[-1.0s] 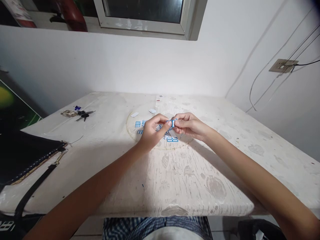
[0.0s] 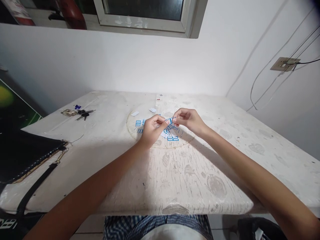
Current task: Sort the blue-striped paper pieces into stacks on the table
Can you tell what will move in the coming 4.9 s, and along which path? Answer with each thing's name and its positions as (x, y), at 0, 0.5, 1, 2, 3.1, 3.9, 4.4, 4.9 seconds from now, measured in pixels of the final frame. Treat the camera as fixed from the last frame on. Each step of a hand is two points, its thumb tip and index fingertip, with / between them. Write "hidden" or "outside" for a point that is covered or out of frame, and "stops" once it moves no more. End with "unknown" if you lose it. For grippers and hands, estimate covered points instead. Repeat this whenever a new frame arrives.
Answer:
left hand: (171, 123)/(168, 125) (169, 121)/(166, 123) (170, 123)/(167, 122) (166, 123)/(166, 123) (168, 126)/(165, 125) (169, 123)/(167, 126) (168, 125)/(161, 123) (163, 120)/(160, 118)
right hand: (172, 122)/(175, 121) (173, 120)/(172, 116) (170, 120)/(169, 121) (170, 122)/(171, 125) (170, 125)/(170, 125) (169, 122)/(160, 117) stops

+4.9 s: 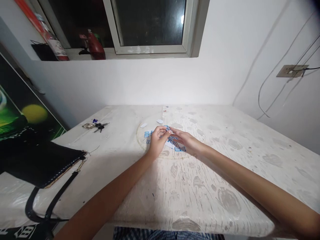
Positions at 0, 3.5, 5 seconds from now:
pile of blue-striped paper pieces: (173, 143) (173, 143) (163, 137)

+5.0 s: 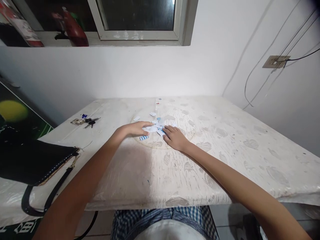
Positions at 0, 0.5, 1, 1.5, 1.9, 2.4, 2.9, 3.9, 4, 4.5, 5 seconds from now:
pile of blue-striped paper pieces: (155, 130) (159, 130) (161, 130) (160, 131) (163, 133) (164, 136) (166, 134) (163, 129) (164, 132) (158, 131) (156, 130)
left hand: (151, 131)/(156, 121) (154, 135)/(156, 126) (155, 134)/(155, 126) (155, 135)/(156, 127) (154, 134)/(155, 125) (165, 141)/(165, 131) (167, 137)/(166, 134) (158, 128)/(159, 120) (157, 129)/(158, 118) (152, 129)/(151, 124) (152, 116)/(149, 112)
right hand: (164, 135)/(163, 129) (164, 136)/(166, 124) (163, 136)/(162, 123) (163, 135)/(158, 124) (166, 128)/(162, 124) (168, 139)/(163, 132) (169, 137)/(167, 134) (172, 123)/(170, 122) (172, 125)/(168, 125) (169, 137)/(160, 132) (175, 137)/(163, 131)

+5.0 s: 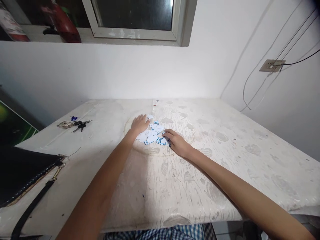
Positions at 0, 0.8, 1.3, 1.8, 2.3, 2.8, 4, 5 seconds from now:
small stack of blue-striped paper pieces: hidden hidden hidden hidden (157, 144) (149, 140) (151, 141) (156, 139)
left hand: (149, 120)/(145, 115) (151, 146)/(154, 137) (149, 143)/(153, 139) (149, 144)/(153, 139) (161, 147)/(161, 144) (151, 138)/(153, 141) (152, 142)/(155, 140) (153, 140)/(152, 139)
right hand: (174, 143)/(162, 136) (159, 143)/(152, 138) (166, 139)/(163, 128) (171, 134)/(170, 128) (167, 142)/(160, 141) (173, 137)/(166, 135) (175, 133)/(170, 126) (165, 140)/(162, 138)

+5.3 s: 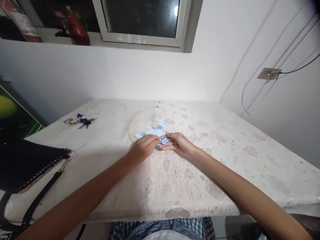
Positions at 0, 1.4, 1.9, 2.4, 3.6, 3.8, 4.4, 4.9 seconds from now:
small stack of blue-striped paper pieces: (162, 141) (161, 147) (162, 145) (161, 145) (162, 147) stops
left hand: (155, 144)/(160, 144) (161, 146)/(158, 148) (159, 148)/(156, 147) (158, 147)/(160, 147) (154, 148)/(152, 153) (153, 148)/(152, 153) (157, 151)/(153, 150) (160, 151)/(162, 147)
right hand: (166, 137)/(162, 138) (162, 147)/(163, 146) (166, 147)/(160, 143) (167, 149)/(161, 148) (166, 149)/(160, 147) (169, 148)/(159, 143) (167, 148)/(158, 142) (167, 149)/(164, 149)

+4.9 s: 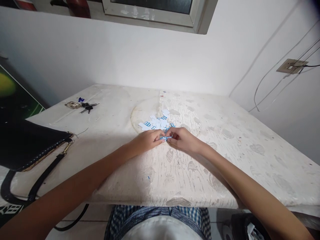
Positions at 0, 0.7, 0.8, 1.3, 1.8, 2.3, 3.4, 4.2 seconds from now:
left hand: (163, 141)/(165, 137) (162, 140)/(163, 140) (163, 140)/(163, 140) (163, 139)/(162, 141) (164, 139)/(162, 141) (164, 139)/(161, 141) (164, 144)/(160, 142) (164, 139)/(163, 141)
right hand: (171, 140)/(167, 139) (170, 138)/(171, 141) (170, 138)/(171, 141) (175, 131)/(171, 125) (178, 131)/(171, 121) (183, 128)/(175, 123) (171, 138)/(168, 139) (180, 132)/(178, 131)

